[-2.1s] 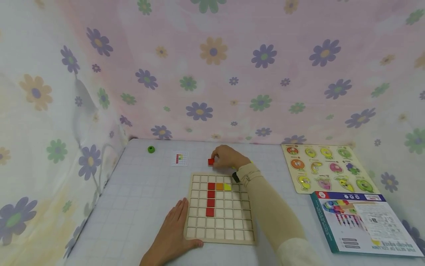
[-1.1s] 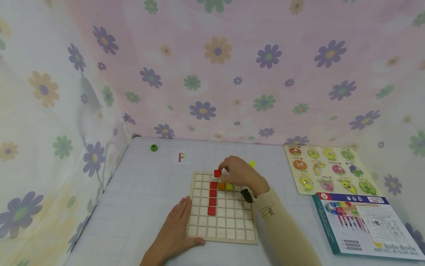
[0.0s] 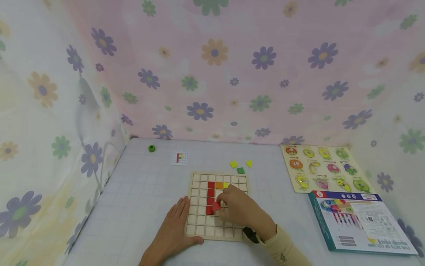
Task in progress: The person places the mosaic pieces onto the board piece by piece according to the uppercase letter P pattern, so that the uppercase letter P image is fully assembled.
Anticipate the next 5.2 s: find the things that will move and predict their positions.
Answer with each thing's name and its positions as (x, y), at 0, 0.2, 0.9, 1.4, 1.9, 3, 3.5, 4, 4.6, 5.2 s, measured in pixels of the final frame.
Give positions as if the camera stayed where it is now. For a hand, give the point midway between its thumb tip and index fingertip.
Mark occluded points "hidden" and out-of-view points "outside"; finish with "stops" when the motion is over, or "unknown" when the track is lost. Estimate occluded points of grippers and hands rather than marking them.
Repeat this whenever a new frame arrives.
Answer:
red square tile: (216, 207) (213, 212) (210, 219) stops
right hand: (223, 209) (221, 215) (219, 224) (218, 224) (215, 225) (215, 226) (215, 225) (218, 211) (248, 183) (255, 177)

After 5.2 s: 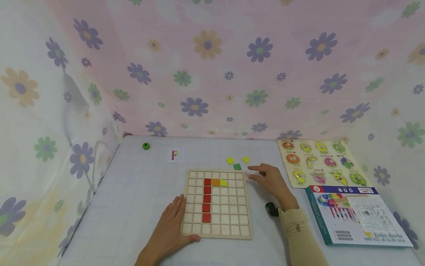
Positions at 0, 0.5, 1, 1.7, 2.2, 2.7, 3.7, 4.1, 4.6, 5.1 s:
right hand: (252, 174) (251, 171) (247, 167) (243, 166) (243, 166) (242, 166) (242, 166) (243, 166) (242, 167) (241, 173)

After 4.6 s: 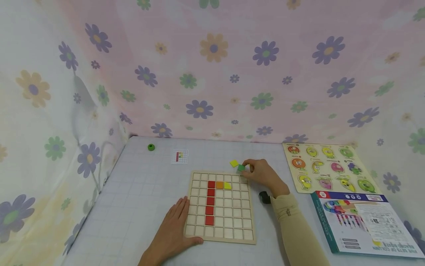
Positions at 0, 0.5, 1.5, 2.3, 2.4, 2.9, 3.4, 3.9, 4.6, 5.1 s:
green square tile: (241, 168) (240, 172) (231, 186) (221, 200) stops
right hand: (246, 170) (245, 176) (236, 190) (227, 203) (226, 203) (226, 203) (226, 204) stops

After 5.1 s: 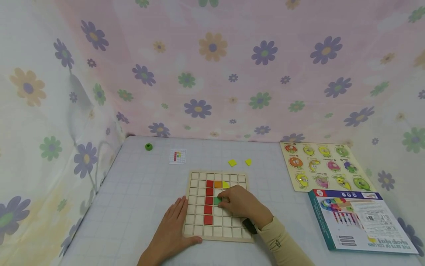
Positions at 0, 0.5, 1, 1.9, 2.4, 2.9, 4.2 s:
right hand: (221, 204) (234, 188) (255, 175) (256, 168) (254, 165) (252, 163) (254, 166)

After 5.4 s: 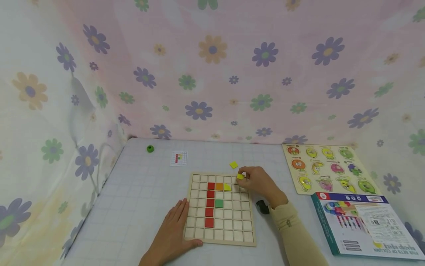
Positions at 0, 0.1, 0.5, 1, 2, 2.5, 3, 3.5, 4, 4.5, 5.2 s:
yellow triangle tile: (240, 177) (239, 179) (234, 189) (231, 197) (230, 199) (229, 201) (228, 202) stops
right hand: (241, 180) (240, 182) (235, 192) (233, 200) (231, 203) stops

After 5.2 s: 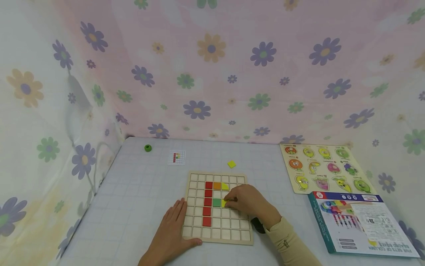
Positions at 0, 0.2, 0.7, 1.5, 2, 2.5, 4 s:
yellow square tile: (232, 164) (232, 164) (232, 164) (232, 164) (232, 164) (232, 165) (225, 194)
right hand: (228, 205) (228, 205) (228, 205) (244, 169) (238, 165) (236, 166) (229, 195)

